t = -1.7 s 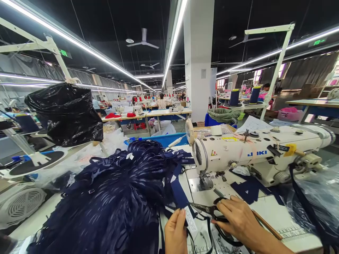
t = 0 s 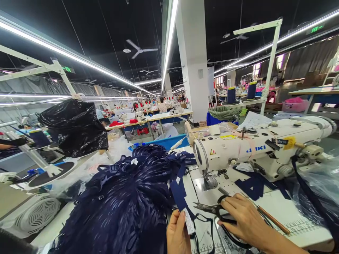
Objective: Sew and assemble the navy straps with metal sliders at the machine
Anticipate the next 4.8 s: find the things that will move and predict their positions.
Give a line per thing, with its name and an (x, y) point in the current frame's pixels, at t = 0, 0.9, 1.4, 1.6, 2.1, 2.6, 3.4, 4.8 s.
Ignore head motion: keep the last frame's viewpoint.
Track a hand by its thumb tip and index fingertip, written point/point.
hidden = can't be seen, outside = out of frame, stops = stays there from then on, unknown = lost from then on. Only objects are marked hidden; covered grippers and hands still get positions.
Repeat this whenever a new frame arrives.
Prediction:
black-handled scissors: (217, 210) (275, 203) (277, 204) (277, 204) (277, 204) (277, 204) (277, 204) (276, 199)
navy strap with wide tab and white label: (185, 211) (195, 218) (195, 221) (194, 220) (193, 219) (194, 219) (199, 223) (209, 222)
left hand: (187, 211)/(182, 213) (195, 215)/(197, 219) (200, 222)/(201, 229) (199, 223)/(200, 230) (195, 221)/(199, 235) (196, 224)/(199, 229) (191, 218)/(191, 223) (203, 215)/(200, 222)
right hand: (219, 215)/(224, 213) (272, 195)/(275, 195) (193, 206)/(203, 219) (192, 205)/(203, 219) (193, 205)/(203, 218) (196, 204)/(205, 219) (200, 209)/(211, 224) (283, 197)/(274, 198)

